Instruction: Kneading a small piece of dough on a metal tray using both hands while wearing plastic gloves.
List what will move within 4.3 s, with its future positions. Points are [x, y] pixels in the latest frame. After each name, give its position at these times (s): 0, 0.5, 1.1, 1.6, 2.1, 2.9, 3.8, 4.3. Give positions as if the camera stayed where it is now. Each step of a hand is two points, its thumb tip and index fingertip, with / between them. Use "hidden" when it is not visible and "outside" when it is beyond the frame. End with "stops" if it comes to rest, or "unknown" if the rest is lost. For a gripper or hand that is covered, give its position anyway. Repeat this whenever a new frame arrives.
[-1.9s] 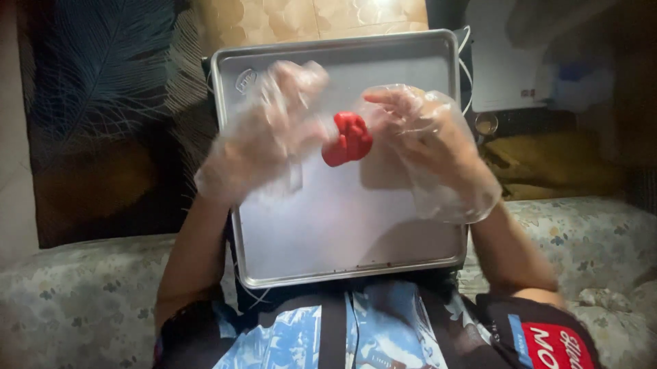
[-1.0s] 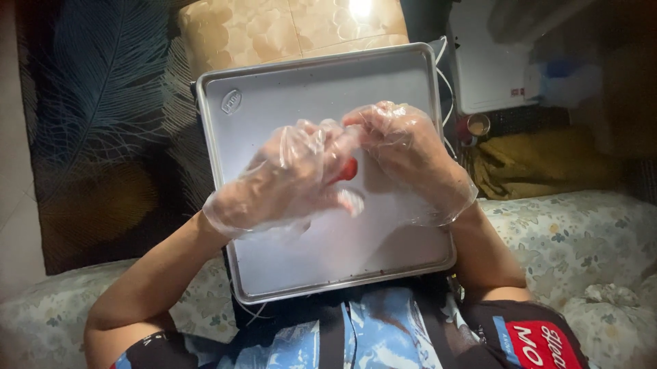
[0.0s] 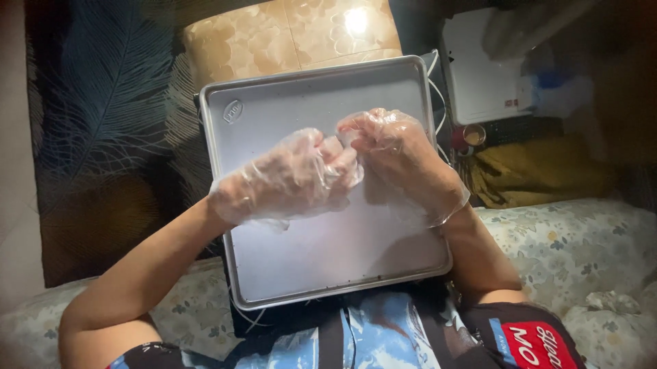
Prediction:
left hand: [355, 203]/[343, 180] [363, 159]/[350, 147] [331, 168]/[349, 160] [363, 153]/[344, 158] [347, 156]/[339, 159] [347, 196]/[338, 182] [344, 149]/[340, 140] [368, 152]/[350, 157]
right hand: [344, 139]/[333, 135] [352, 130]/[342, 133] [365, 131]/[346, 125] [357, 127]/[339, 130] [362, 138]/[348, 132] [367, 128]/[346, 129] [368, 126]/[356, 128] [363, 123]/[354, 127]

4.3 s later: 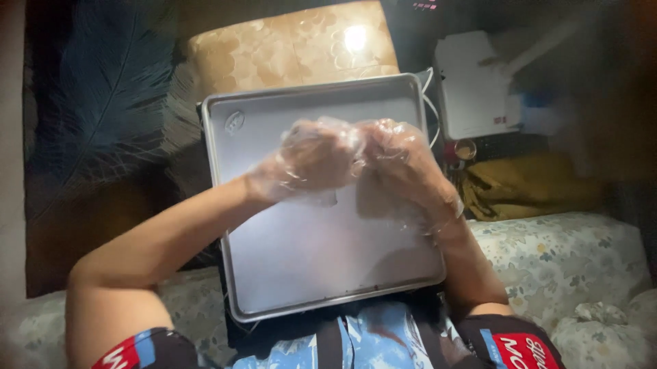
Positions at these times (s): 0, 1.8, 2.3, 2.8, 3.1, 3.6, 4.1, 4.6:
red dough lump: hidden hidden [325, 150] [321, 167] [319, 177] [325, 174] [329, 171] hidden
left hand: [366, 162]/[349, 167] [354, 72]/[328, 35] [334, 129]/[341, 119] [250, 214]/[264, 160] [274, 191]/[283, 145] [297, 171]/[300, 140] [307, 156]/[306, 135] [297, 136]/[294, 125]
right hand: [362, 135]/[353, 139] [333, 143]/[304, 154] [295, 201]/[276, 189] [301, 156]/[287, 154] [307, 156]/[309, 171] [303, 198]/[317, 176] [317, 193]/[308, 162] [293, 202]/[313, 198]

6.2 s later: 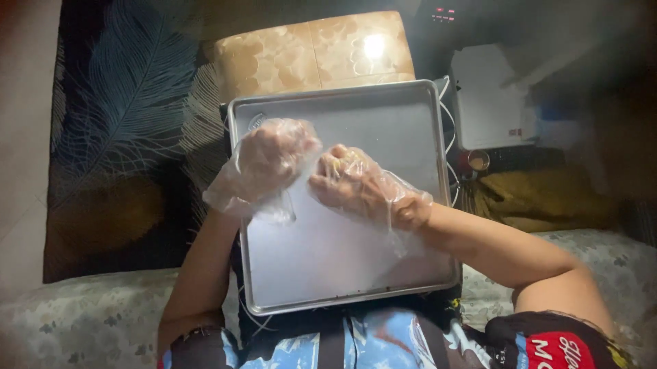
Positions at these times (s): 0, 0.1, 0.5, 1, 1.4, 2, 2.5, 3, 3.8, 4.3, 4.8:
red dough lump: hidden hidden [347, 178] [351, 169] [353, 163] hidden hidden hidden hidden hidden hidden
left hand: [299, 178]/[310, 154] [285, 155]/[291, 139] [305, 124]/[293, 138] [313, 119]/[296, 135] [311, 120]/[298, 133] [310, 123]/[298, 133] [310, 122]/[299, 133] [310, 123]/[299, 135] [307, 126]/[294, 137] [312, 125]/[299, 134] [315, 123]/[301, 137]
right hand: [329, 188]/[324, 181] [347, 190]/[345, 180] [351, 175]/[341, 173] [314, 170]/[333, 165] [337, 187]/[333, 166] [333, 172]/[347, 171] [326, 202]/[337, 202] [318, 177]/[324, 168] [309, 166]/[330, 167] [313, 215]/[333, 187] [326, 140]/[332, 145]

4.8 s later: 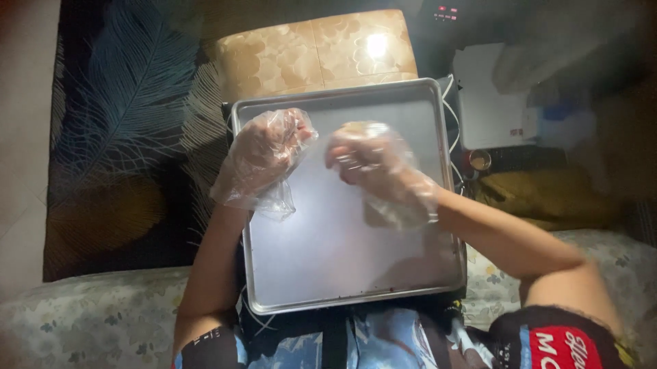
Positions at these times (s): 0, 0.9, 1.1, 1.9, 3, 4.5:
right hand: [329, 145]/[335, 149] [322, 163]/[336, 164] [326, 202]/[327, 168] [297, 174]/[315, 168] [309, 178]/[338, 163] [308, 200]/[323, 188]

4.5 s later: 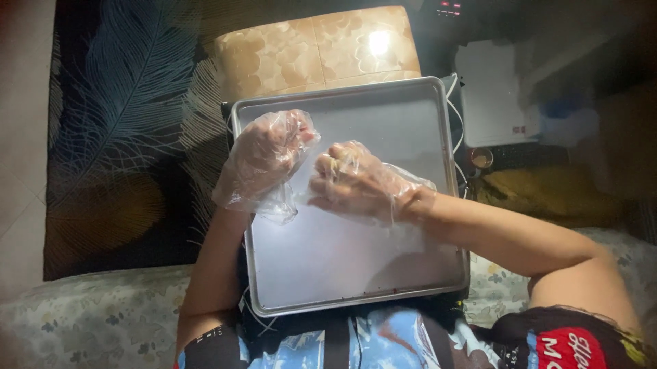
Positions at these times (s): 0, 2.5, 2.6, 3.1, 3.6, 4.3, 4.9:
left hand: [314, 130]/[302, 140] [382, 219]/[392, 211] [380, 199]/[383, 179] [361, 183]/[351, 164] [356, 176]/[371, 170] [382, 191]/[392, 154] [387, 163]/[362, 161]
right hand: [310, 202]/[326, 191] [410, 133]/[383, 87] [391, 153]/[385, 113] [370, 171]/[371, 157] [446, 202]/[425, 206] [396, 167]/[394, 168] [394, 155]/[391, 141]

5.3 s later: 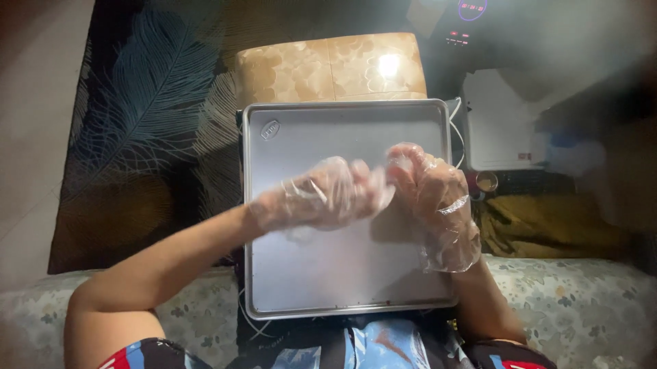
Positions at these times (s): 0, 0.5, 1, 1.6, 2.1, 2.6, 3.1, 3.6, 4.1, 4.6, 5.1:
left hand: [366, 204]/[368, 192] [396, 180]/[373, 175] [371, 193]/[379, 154] [380, 164]/[362, 167] [323, 155]/[331, 145] [320, 141]/[328, 144] [321, 137]/[325, 141] [321, 142]/[330, 142] [320, 139]/[331, 140] [320, 140]/[331, 140] [321, 140]/[336, 138]
right hand: [393, 164]/[389, 152] [395, 162]/[394, 151] [393, 167]/[396, 160] [396, 182]/[401, 187] [340, 200]/[340, 147] [319, 188]/[333, 180] [322, 223]/[319, 185] [325, 171]/[327, 184] [338, 192]/[349, 181] [327, 181]/[328, 161] [315, 221]/[324, 202]

